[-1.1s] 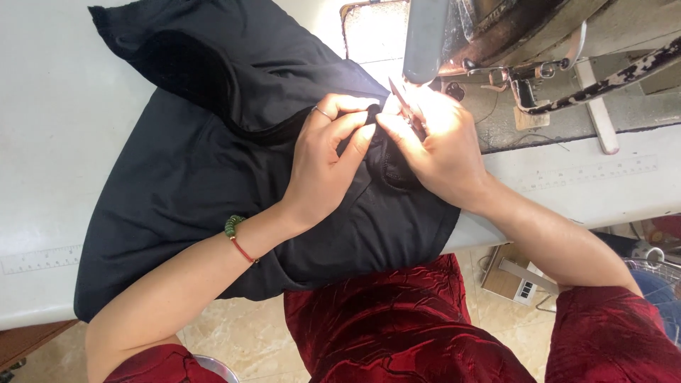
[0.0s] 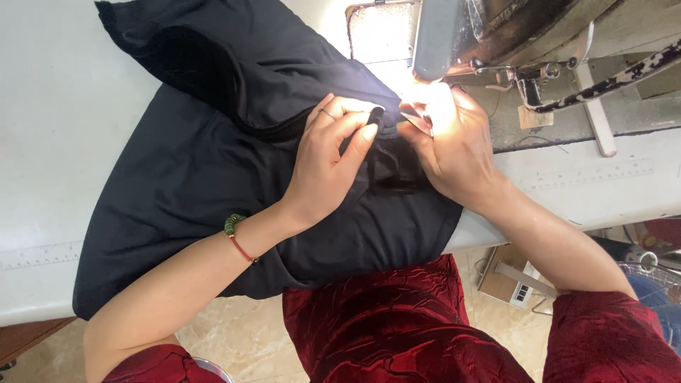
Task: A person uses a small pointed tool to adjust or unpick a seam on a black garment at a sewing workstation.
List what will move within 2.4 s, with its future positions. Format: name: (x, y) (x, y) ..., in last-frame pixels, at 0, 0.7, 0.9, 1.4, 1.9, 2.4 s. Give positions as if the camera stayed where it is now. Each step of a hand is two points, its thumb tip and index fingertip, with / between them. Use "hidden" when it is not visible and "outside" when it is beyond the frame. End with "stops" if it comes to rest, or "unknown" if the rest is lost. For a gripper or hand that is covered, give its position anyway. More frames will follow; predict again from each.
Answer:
small metal thread snips: (416, 120) (395, 120) (395, 120) (407, 118) (425, 111) (425, 111)
left hand: (374, 129)/(376, 136) (368, 122)/(372, 140) (370, 124)/(374, 139) (367, 125)/(371, 142) (375, 126)/(370, 114) (376, 128)/(376, 130)
right hand: (398, 125)/(414, 104) (388, 137)/(401, 115) (389, 133)/(401, 116) (402, 118)/(411, 114) (405, 117)/(401, 122) (396, 108)/(394, 98)

